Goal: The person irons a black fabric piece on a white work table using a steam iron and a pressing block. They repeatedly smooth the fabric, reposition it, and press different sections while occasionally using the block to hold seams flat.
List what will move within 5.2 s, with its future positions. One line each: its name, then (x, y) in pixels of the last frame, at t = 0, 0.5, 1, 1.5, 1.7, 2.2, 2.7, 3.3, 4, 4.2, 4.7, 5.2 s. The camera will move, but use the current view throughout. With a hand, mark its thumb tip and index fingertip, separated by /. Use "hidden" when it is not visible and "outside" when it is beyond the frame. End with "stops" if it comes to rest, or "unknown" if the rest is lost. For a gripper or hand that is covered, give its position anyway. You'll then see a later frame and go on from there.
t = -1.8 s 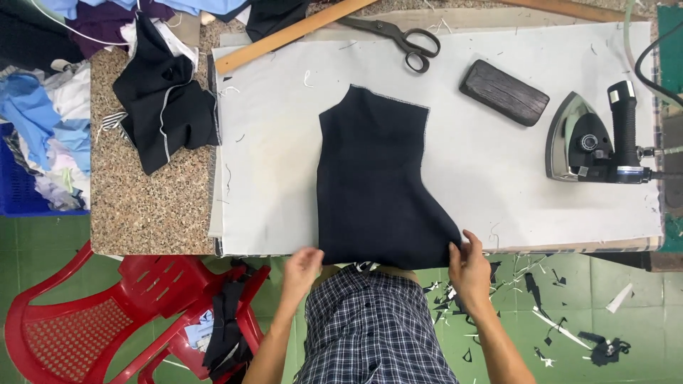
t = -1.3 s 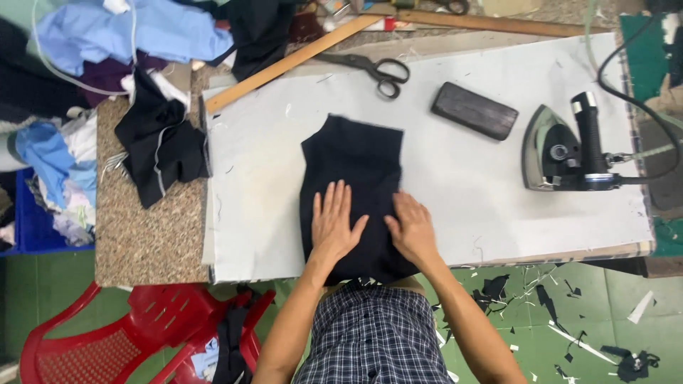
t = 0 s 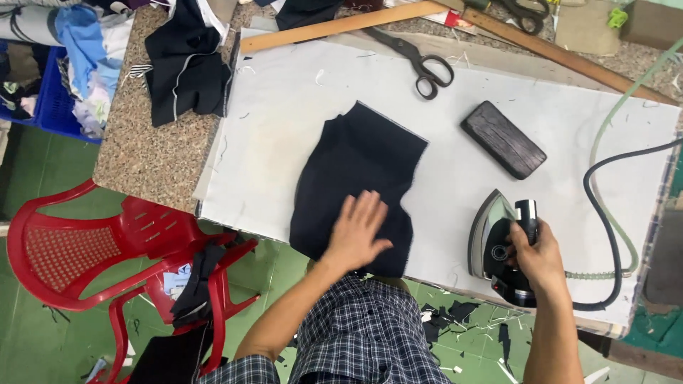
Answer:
black fabric piece: (354, 188) (360, 194) (368, 185) stops
steam iron: (506, 247) (393, 253) (313, 197) (320, 177) (316, 191) (306, 211) (311, 182) (314, 180) (317, 185) (318, 184) (332, 187) (332, 184)
dark rectangular pressing block: (504, 140) (504, 140) (504, 140) (504, 140) (504, 140) hidden hidden hidden hidden hidden hidden (451, 123)
left hand: (392, 242)/(384, 204) (315, 176)/(332, 155) (302, 157)/(322, 139) (294, 156)/(309, 128) (294, 155)/(308, 130) (297, 156)/(311, 133) (289, 158)/(307, 127) (287, 150)/(299, 121) (284, 143)/(298, 120) (308, 109)/(318, 92) unknown
right hand: (514, 224)/(518, 223) (394, 245)/(426, 231) (306, 173)/(332, 182) (321, 142)/(339, 156) (313, 157)/(331, 171) (300, 184)/(319, 198) (307, 155)/(328, 169) (311, 146)/(340, 154) (317, 159)/(334, 171) (314, 160)/(335, 171) (315, 168)/(330, 178) (309, 158)/(330, 178)

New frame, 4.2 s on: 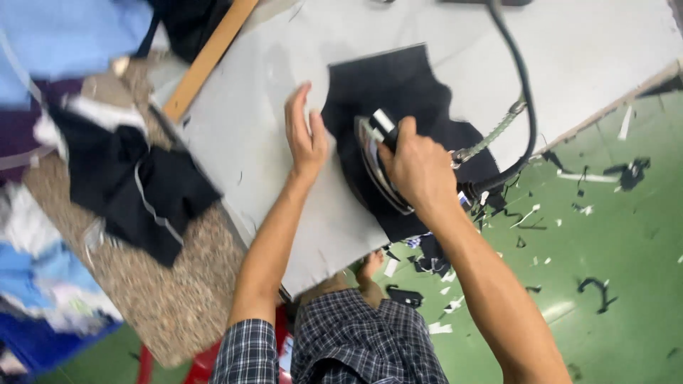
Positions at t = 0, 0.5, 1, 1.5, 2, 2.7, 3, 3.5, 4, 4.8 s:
steam iron: (395, 167) (410, 155) (409, 152) (410, 168) (409, 182) (395, 161) (398, 165) (414, 190) (425, 221) (404, 176)
dark rectangular pressing block: hidden hidden (431, 8) (275, 38) (288, 224) stops
right hand: (378, 150)/(405, 141) (378, 157)/(403, 152) (371, 152)/(404, 152) (386, 152)/(398, 122) (390, 165)/(408, 149) (381, 141)/(408, 137) (381, 145)/(405, 134) (400, 171)/(421, 155) (410, 215)/(435, 200) (392, 162)/(418, 152)

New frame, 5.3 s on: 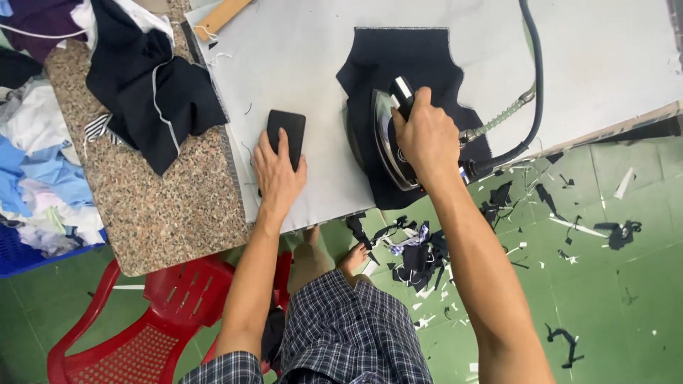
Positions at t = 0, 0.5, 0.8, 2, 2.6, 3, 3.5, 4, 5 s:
steam iron: (408, 139) (411, 159) (410, 160) (421, 148) (426, 153) (420, 152) (427, 154) (515, 140) (550, 67)
dark rectangular pressing block: (282, 149) (279, 149) (280, 151) (297, 111) (294, 52) (292, 50) (286, 135) (399, 129) (395, 130)
left hand: (301, 157)/(281, 129) (298, 154)/(277, 127) (298, 155)/(277, 128) (306, 118)/(291, 92) (306, 67)/(291, 31) (307, 65)/(290, 32) (304, 137)/(282, 114) (415, 130)/(394, 109) (414, 134)/(390, 110)
right hand: (396, 115)/(419, 108) (399, 135)/(422, 127) (399, 135)/(423, 127) (397, 126)/(420, 130) (400, 132)/(422, 123) (399, 134)/(422, 124) (409, 156)/(420, 137) (507, 136)/(510, 117) (542, 28)/(562, 31)

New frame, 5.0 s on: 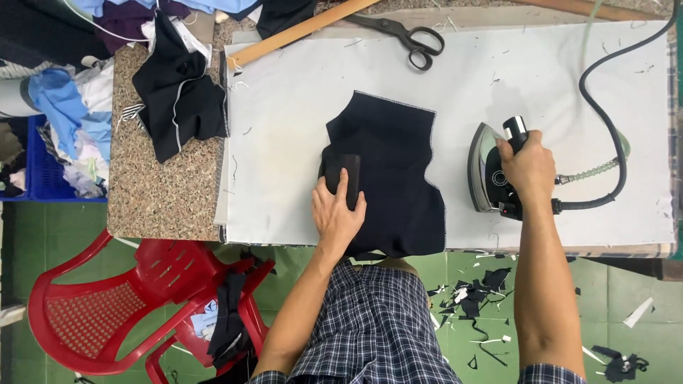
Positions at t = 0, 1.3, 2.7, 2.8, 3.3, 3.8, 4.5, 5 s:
black fabric piece: (384, 176) (381, 178) (356, 173) (356, 175) (351, 172) stops
steam iron: (506, 174) (505, 176) (502, 171) (501, 178) (369, 214) (369, 170) (378, 184) (382, 229)
dark rectangular pressing block: (340, 187) (244, 188) stops
left hand: (361, 195)/(344, 169) (328, 151)/(325, 152) (416, 249)/(415, 228) (386, 213)/(383, 193) (360, 156)/(381, 144) (356, 164)/(373, 120) (348, 196)/(343, 153) (356, 214)/(338, 176)
right hand: (502, 138)/(525, 145) (502, 143)/(527, 145) (502, 141)/(517, 138) (498, 151)/(517, 145) (367, 203)/(395, 197) (373, 156)/(394, 168) (379, 152)/(401, 162) (379, 203)/(401, 211)

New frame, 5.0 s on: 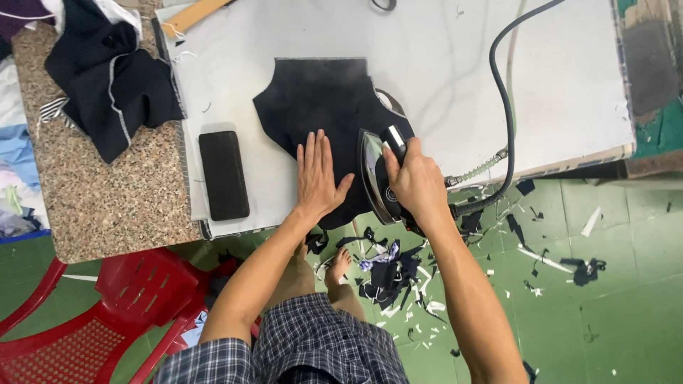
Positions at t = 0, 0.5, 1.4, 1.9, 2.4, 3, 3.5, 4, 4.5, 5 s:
steam iron: (391, 179) (377, 144) (379, 156) (352, 192) (366, 172) (351, 186) (368, 148) (370, 143) (367, 140) (381, 126)
left hand: (354, 174)/(328, 137) (350, 183)/(323, 143) (267, 166)/(231, 141) (257, 168)/(222, 149) (260, 167)/(227, 147) (251, 164)/(220, 143) (257, 166)/(222, 146) (259, 167)/(220, 144) (267, 173)/(236, 145) (253, 168)/(238, 143)
right hand: (385, 152)/(406, 157) (373, 126)/(398, 129) (375, 117)/(399, 124) (341, 165)/(367, 164) (339, 138)/(354, 131) (327, 163)/(349, 163) (358, 120)/(383, 122) (365, 105)/(389, 116) (363, 108)/(387, 113) (370, 108)/(398, 106)

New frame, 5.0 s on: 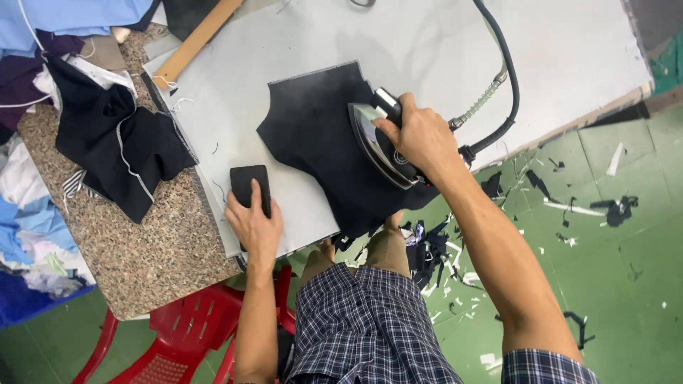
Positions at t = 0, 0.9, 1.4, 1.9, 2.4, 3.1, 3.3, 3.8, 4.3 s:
black fabric piece: (341, 144) (341, 144) (341, 144) (341, 144) (341, 144) (341, 144) (341, 144) (363, 145) (364, 151)
steam iron: (392, 143) (492, 25) (498, 26) stops
dark rectangular pressing block: (252, 203) (384, 147) (382, 150) (383, 152) (381, 149) (259, 225) (249, 222) stops
left hand: (272, 201)/(253, 181) (404, 148)/(392, 130) (405, 147)/(391, 129) (407, 149)/(389, 131) (404, 151)/(386, 133) (280, 224)/(265, 207) (298, 206)/(290, 191) (355, 217)/(326, 211) (351, 229)/(329, 217)
right hand: (376, 124)/(403, 114) (463, 18)/outside (507, 166)/(510, 152) (499, 124)/(509, 105) (519, 254)/(524, 247) (450, 142)/(447, 134) (425, 124)/(428, 104) (438, 142)/(440, 148) (450, 165)/(453, 172)

